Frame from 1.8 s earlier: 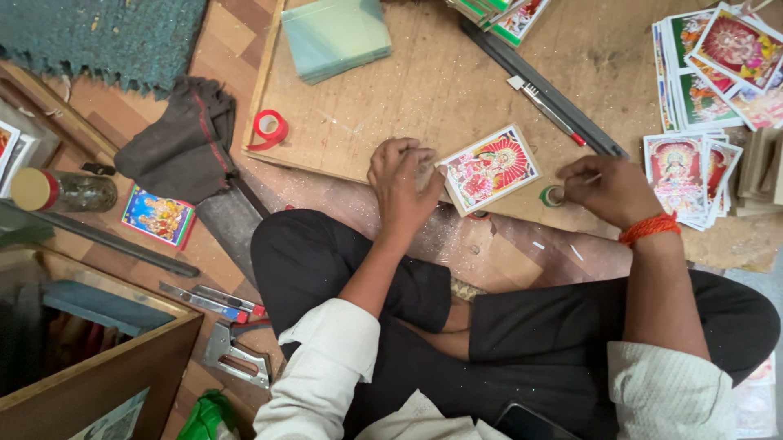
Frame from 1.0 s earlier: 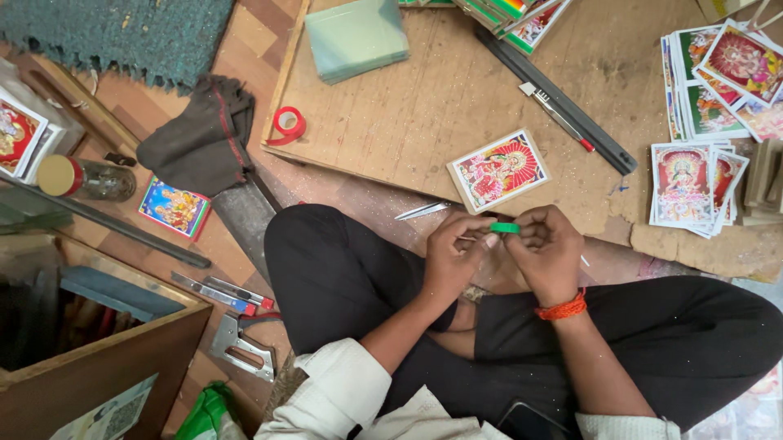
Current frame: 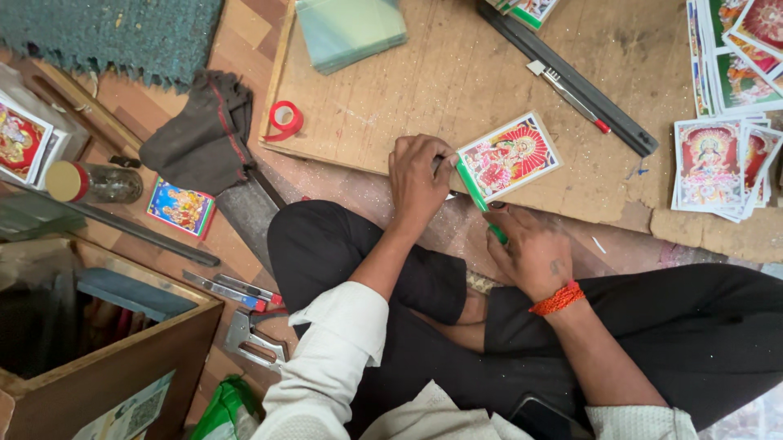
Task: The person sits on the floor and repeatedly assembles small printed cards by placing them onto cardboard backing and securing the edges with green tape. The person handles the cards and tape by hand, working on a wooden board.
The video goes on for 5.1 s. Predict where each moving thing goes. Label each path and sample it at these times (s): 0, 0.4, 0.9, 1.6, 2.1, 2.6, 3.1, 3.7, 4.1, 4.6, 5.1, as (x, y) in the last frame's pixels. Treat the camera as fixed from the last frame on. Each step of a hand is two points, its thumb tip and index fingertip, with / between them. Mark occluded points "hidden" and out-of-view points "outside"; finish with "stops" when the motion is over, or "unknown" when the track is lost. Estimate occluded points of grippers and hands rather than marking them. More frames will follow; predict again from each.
green tape roll: (498, 233) (497, 233) (496, 232) (505, 234) (501, 233) (503, 228) (552, 198) (527, 228) (505, 232) (500, 229) (509, 213)
left hand: (454, 159)/(447, 157) (454, 159)/(448, 158) (482, 202)/(460, 133) (392, 126)/(388, 104) (449, 213)/(461, 199) (461, 221)/(477, 205) (465, 199)/(459, 190) (474, 171)/(474, 161) (442, 158)/(443, 128) (459, 198)/(457, 153) (497, 231)/(494, 219)
right hand: (491, 236)/(487, 214) (490, 236)/(487, 213) (489, 234)/(483, 211) (496, 238)/(496, 209) (496, 238)/(514, 182) (508, 230)/(512, 187) (559, 196)/(567, 160) (530, 229)/(527, 199) (510, 234)/(507, 194) (506, 233)/(504, 192) (512, 217)/(512, 199)

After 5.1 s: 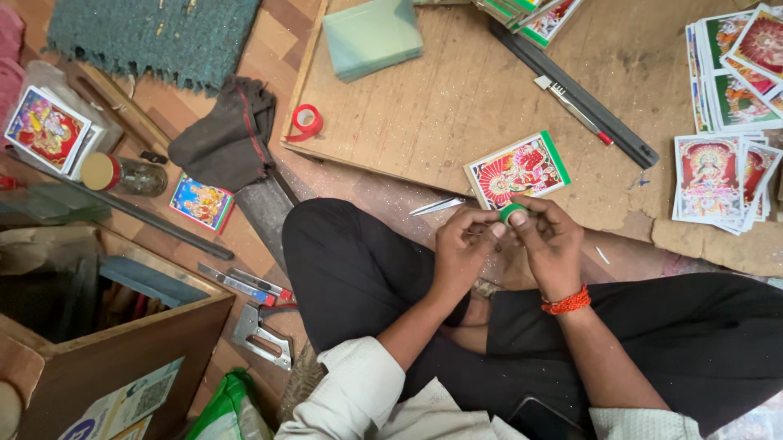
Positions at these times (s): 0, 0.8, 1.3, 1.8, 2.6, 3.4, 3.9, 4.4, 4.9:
green tape roll: (513, 214) (507, 222) (502, 244) (505, 243) (503, 244) (487, 225) stops
left hand: (500, 228)/(498, 218) (487, 219)/(486, 217) (459, 173)/(451, 158) (468, 168)/(459, 152) (465, 168)/(461, 149) (469, 197)/(460, 165) (466, 196)/(459, 165) (458, 201)/(458, 173) (471, 202)/(466, 168)
right hand: (515, 216)/(516, 200) (512, 223)/(519, 214) (494, 244)/(499, 239) (499, 245)/(495, 216) (495, 246)/(493, 218) (501, 213)/(549, 147) (461, 228)/(486, 156) (475, 184)/(480, 162) (477, 182)/(477, 157)

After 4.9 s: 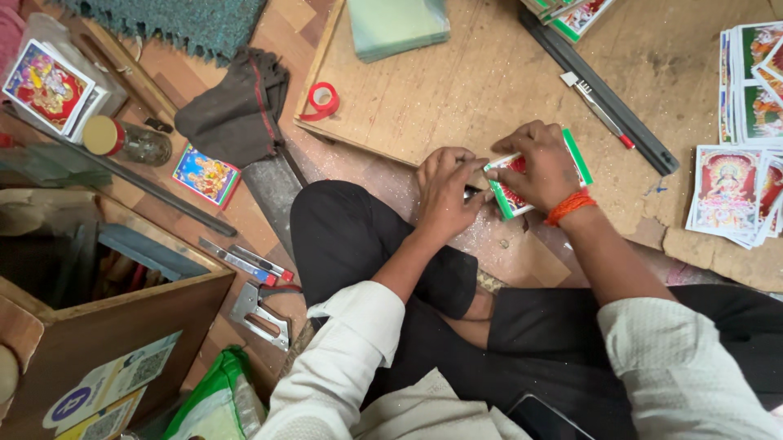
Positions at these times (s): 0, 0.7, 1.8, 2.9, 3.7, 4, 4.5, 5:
red deity card on cardboard backing: (537, 174) (539, 177) (539, 177) (539, 177) (554, 155) outside outside outside
green tape roll: (499, 221) (499, 221) (526, 239) (533, 234) (636, 203) (601, 207) (615, 204) (615, 204)
left hand: (488, 197)/(487, 161) (490, 201)/(486, 164) (449, 129)/(452, 125) (494, 236)/(507, 228) (542, 202)/(556, 152) (621, 30)/outside (456, 163)/(457, 141) (439, 151)/(438, 130)
right hand: (496, 176)/(498, 151) (518, 231)/(518, 158) (522, 247)/(542, 201) (538, 235)/(544, 200) (655, 207)/(648, 189) (621, 208)/(616, 192) outside outside

